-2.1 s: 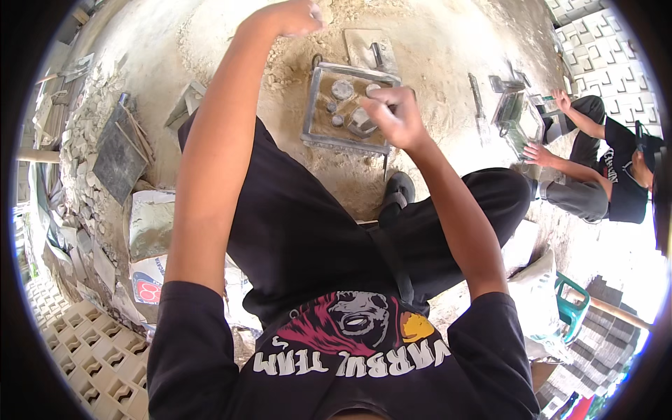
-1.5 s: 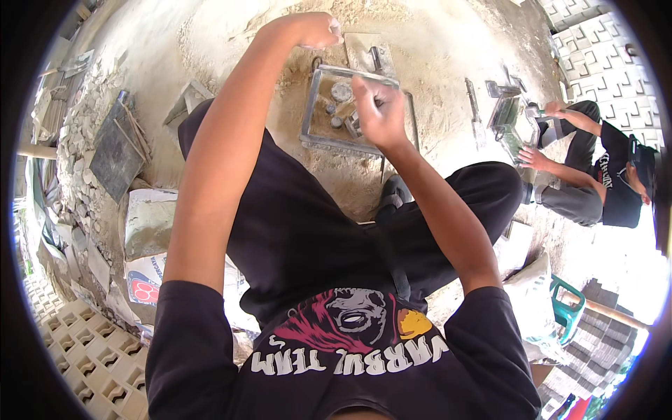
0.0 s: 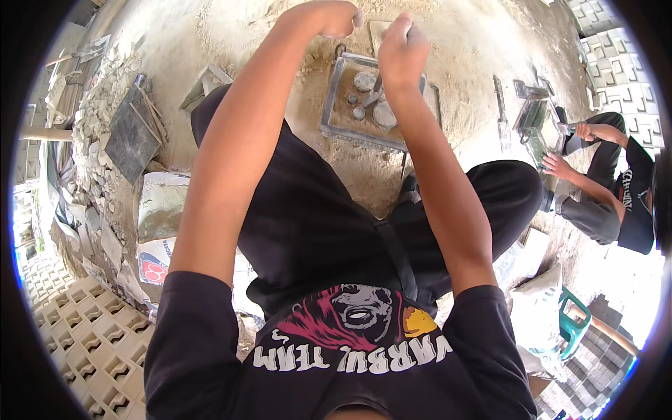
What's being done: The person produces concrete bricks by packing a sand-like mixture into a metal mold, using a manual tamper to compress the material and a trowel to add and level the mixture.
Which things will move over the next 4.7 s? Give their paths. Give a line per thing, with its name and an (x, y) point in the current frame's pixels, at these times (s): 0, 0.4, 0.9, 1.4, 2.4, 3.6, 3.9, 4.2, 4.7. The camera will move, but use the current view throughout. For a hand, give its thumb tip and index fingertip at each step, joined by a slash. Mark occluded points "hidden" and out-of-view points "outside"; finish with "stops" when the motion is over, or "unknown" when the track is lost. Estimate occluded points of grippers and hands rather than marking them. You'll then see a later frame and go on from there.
metal hand tamper with a flat head: (384, 84) (382, 79) (395, 73) (381, 67) (363, 66) (398, 80) (391, 76) (390, 69) (401, 91)
left hand: (344, 24)/(352, 22) (335, 25)/(355, 22) (346, 24)/(353, 19) (348, 26)/(350, 21) (306, 8)/(309, 3) (328, 89)/(320, 100) (330, 94)/(329, 110) stops
right hand: (408, 15)/(390, 41) (394, 20)/(380, 47) (431, 14)/(411, 39) (419, 10)/(390, 32) outside/(357, 31) (392, 47)/(395, 74) (387, 60)/(393, 82) (395, 49)/(399, 74) (383, 75)/(384, 96)

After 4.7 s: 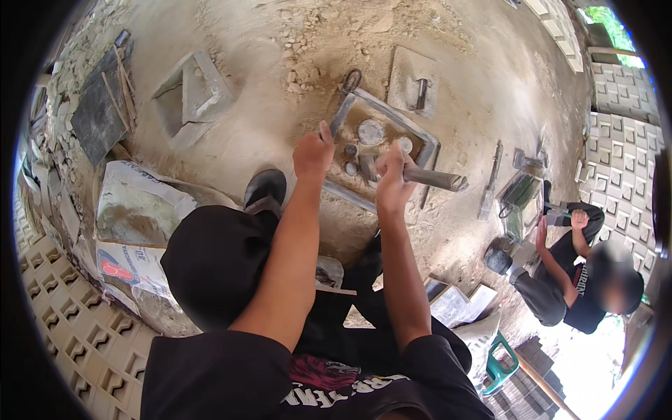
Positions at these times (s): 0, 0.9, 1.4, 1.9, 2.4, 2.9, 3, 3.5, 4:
metal hand tamper with a flat head: (410, 173) (412, 163) (418, 163) (425, 163) (412, 167) (402, 166) (407, 161) (400, 170) (399, 157)
right hand: (397, 145)/(389, 173) (415, 132)/(406, 162) (423, 130)/(411, 165) (424, 132)/(409, 162) (410, 139)/(395, 167) (402, 141)/(393, 167) (416, 134)/(402, 166) (395, 140)/(384, 167) (392, 125)/(388, 158)

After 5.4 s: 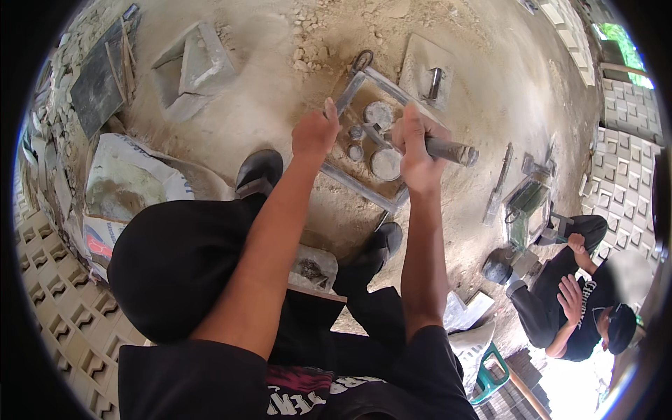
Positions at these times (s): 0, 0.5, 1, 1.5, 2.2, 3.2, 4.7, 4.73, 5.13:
metal hand tamper with a flat head: (414, 144) (419, 174) (403, 173) (418, 174) (405, 161) (394, 135) (394, 135) (393, 141) (378, 164)
left hand: (332, 102)/(329, 127) (332, 105)/(326, 126) (332, 104)/(324, 125) (335, 103)/(328, 124) (333, 102)/(327, 124) (325, 103)/(324, 124) (316, 96)/(322, 118) stops
right hand: (411, 111)/(405, 147) (439, 141)/(414, 169) (389, 163)/(398, 175) (455, 169)/(430, 186) (422, 126)/(401, 157) (432, 98)/(410, 127) (416, 100)/(391, 126) (418, 108)/(390, 132) (400, 141)/(377, 166)

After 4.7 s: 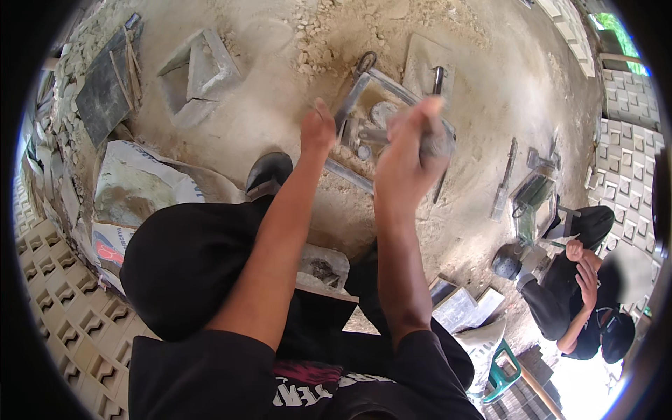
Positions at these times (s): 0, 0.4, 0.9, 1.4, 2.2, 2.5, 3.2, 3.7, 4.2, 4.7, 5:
metal hand tamper with a flat head: (401, 140) (387, 161) (392, 180) (414, 211) (430, 217) (437, 202) (441, 170) (450, 137) (460, 136) (463, 115) (455, 102)
left hand: (323, 100)/(329, 120) (322, 102)/(328, 120) (325, 107)/(330, 124) (326, 104)/(327, 121) (336, 105)/(332, 116) stops
right hand: (423, 107)/(398, 131) (408, 140)/(386, 164) (369, 132)/(372, 174) (391, 189)/(397, 210) (457, 216)/(443, 239) (481, 192)/(450, 202) (488, 156)/(465, 163) (504, 114)/(495, 111) (519, 130)/(508, 128) (510, 92)/(510, 91) (487, 76)/(487, 72)

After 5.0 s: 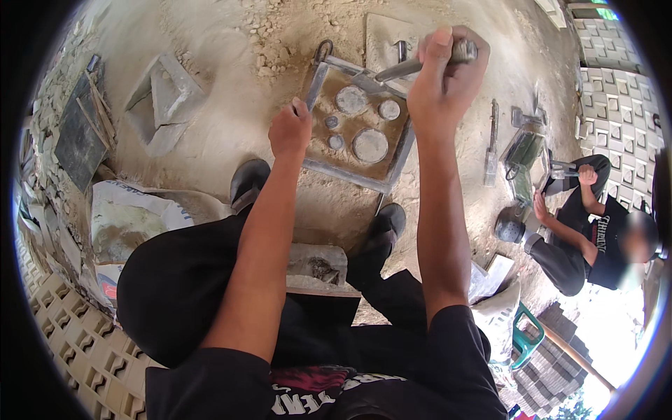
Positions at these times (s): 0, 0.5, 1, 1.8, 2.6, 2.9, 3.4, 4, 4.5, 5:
metal hand tamper with a flat head: (407, 67) (460, 86) (504, 129) hidden hidden (454, 152) stops
rectangular trowel with a dark handle: (393, 46) (393, 46) (393, 46) (396, 47) (378, 38) (393, 46) (403, 43) (405, 36) (461, 121) (455, 157)
left hand: (299, 101)/(298, 114) (300, 102)/(297, 113) (344, 112)/(343, 79) (383, 93)/(380, 65) (369, 47)/(356, 28) (371, 43)/(353, 21) (370, 44)/(355, 23) (371, 44)/(357, 23) (383, 70)/(375, 50) (408, 124)/(402, 100)
right hand: (439, 33)/(440, 30) (515, 62)/(503, 60) (480, 44)/(478, 50) (383, 50)/(393, 62) (360, 28)/(366, 41) (390, 32)/(394, 47) (398, 39)/(399, 48) (409, 37)/(412, 44) (456, 117)/(472, 131) (434, 140)/(452, 144)

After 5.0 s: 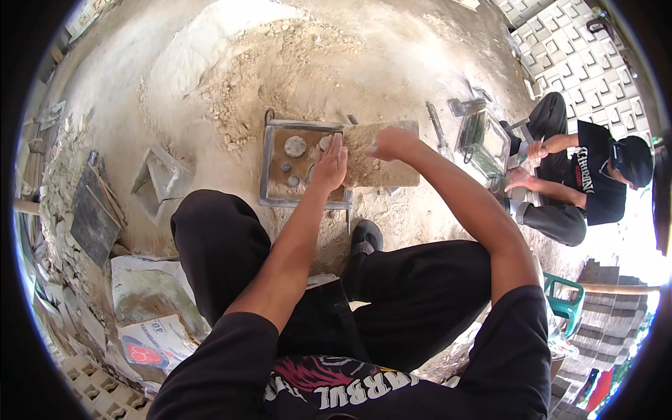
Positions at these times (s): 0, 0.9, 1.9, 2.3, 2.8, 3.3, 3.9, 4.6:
rectangular trowel with a dark handle: (381, 154) (377, 172) (401, 157) (403, 159) (405, 168) (403, 163) (397, 159) (378, 93)
left hand: (346, 149)/(337, 134) (345, 181)/(339, 160) (346, 178)/(340, 160) (348, 169)/(344, 147) (349, 171)/(344, 147) (345, 210)/(346, 186) (327, 168)/(328, 155) (299, 125)/(287, 115)
right hand: (367, 152)/(387, 150) (364, 168)/(376, 164) (377, 143)/(395, 148) (383, 146)/(397, 153) (384, 152)/(396, 156) (385, 148)/(393, 151) (379, 146)/(396, 153) (365, 95)/(374, 99)

